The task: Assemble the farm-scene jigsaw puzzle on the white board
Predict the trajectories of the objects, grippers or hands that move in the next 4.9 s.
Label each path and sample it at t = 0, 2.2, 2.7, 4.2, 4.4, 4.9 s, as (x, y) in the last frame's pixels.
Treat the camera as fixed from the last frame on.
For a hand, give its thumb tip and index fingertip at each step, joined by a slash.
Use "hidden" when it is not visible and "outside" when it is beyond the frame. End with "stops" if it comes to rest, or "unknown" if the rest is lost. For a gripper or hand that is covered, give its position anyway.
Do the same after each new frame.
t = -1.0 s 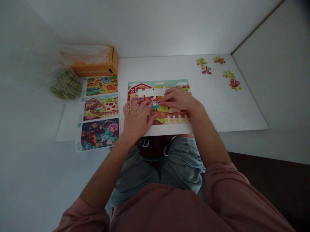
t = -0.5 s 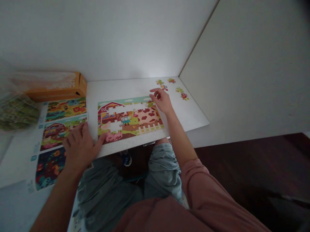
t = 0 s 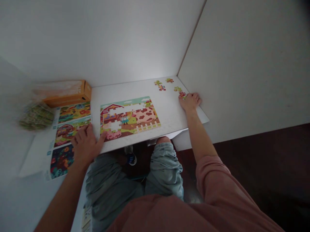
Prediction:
red barn-window puzzle piece: (182, 94) (124, 102) (123, 111) stops
left hand: (106, 134)/(95, 125) (106, 131)/(97, 121) (118, 130)/(111, 120) (116, 130)/(109, 121) (116, 130)/(109, 121) (118, 128)/(107, 117)
right hand: (184, 98)/(189, 96) (129, 102)/(127, 98) (124, 108)/(124, 105) (123, 116)/(121, 112) (124, 114)/(121, 109) (156, 87)/(158, 83)

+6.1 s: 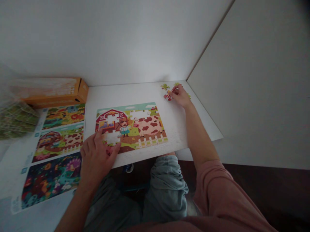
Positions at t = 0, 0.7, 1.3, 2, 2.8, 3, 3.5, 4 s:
red, white and blue striped puzzle piece: (169, 95) (142, 109) (142, 110) (134, 117) (122, 137) (120, 138) (115, 139) (113, 140)
left hand: (120, 146)/(107, 130) (121, 146)/(108, 130) (121, 146)/(108, 131) (114, 150)/(98, 135) (109, 159)/(106, 146) (108, 158)/(107, 148) (104, 156)/(104, 149) (100, 154)/(99, 147)
right hand: (170, 92)/(171, 89) (148, 109)/(149, 104) (150, 114)/(146, 104) (137, 119)/(135, 112) (121, 145)/(119, 134) (118, 150)/(117, 139) (116, 149)/(114, 141) (113, 156)/(109, 147)

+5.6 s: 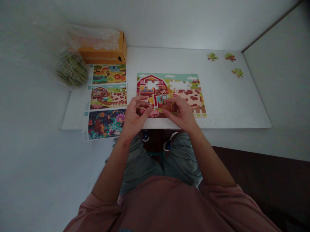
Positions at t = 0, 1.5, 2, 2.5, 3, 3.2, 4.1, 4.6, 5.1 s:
red, white and blue striped puzzle piece: (155, 101) (147, 97) (152, 97) (164, 94) (169, 90) (168, 91) (224, 74) (233, 74) (241, 74)
left hand: (152, 109)/(148, 98) (145, 106)/(138, 96) (143, 105)/(141, 100) (148, 109)/(148, 104) (150, 109)/(150, 106) (150, 109)/(151, 105) (141, 105)/(141, 95) (153, 109)/(153, 103) (151, 112)/(151, 111)
right hand: (167, 112)/(166, 103) (158, 113)/(160, 99) (159, 111)/(163, 94) (170, 108)/(175, 89) (176, 104)/(183, 85) (175, 104)/(182, 86) (216, 91)/(233, 77) unknown

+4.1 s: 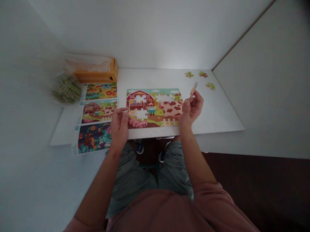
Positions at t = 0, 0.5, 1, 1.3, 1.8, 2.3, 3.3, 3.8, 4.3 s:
red, white and blue striped puzzle piece: (193, 90) (201, 89) (207, 89) (155, 91) (139, 97) stops
left hand: (127, 118)/(128, 110) (138, 121)/(138, 115) (136, 123)/(137, 123) (140, 126)/(140, 127) (140, 124)/(142, 125) (140, 119)/(137, 110) (132, 95)/(133, 90) (133, 93)/(133, 92) (134, 93)/(135, 91)

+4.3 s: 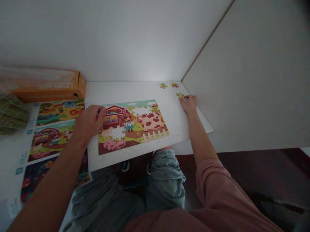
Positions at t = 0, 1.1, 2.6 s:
green puzzle piece with teal back: (180, 96) (141, 97) (144, 97)
left hand: (105, 113)/(106, 110) (98, 111)/(102, 111) (98, 109)/(103, 109)
right hand: (183, 99)/(187, 97) (152, 100)/(155, 95) (145, 96)/(147, 92)

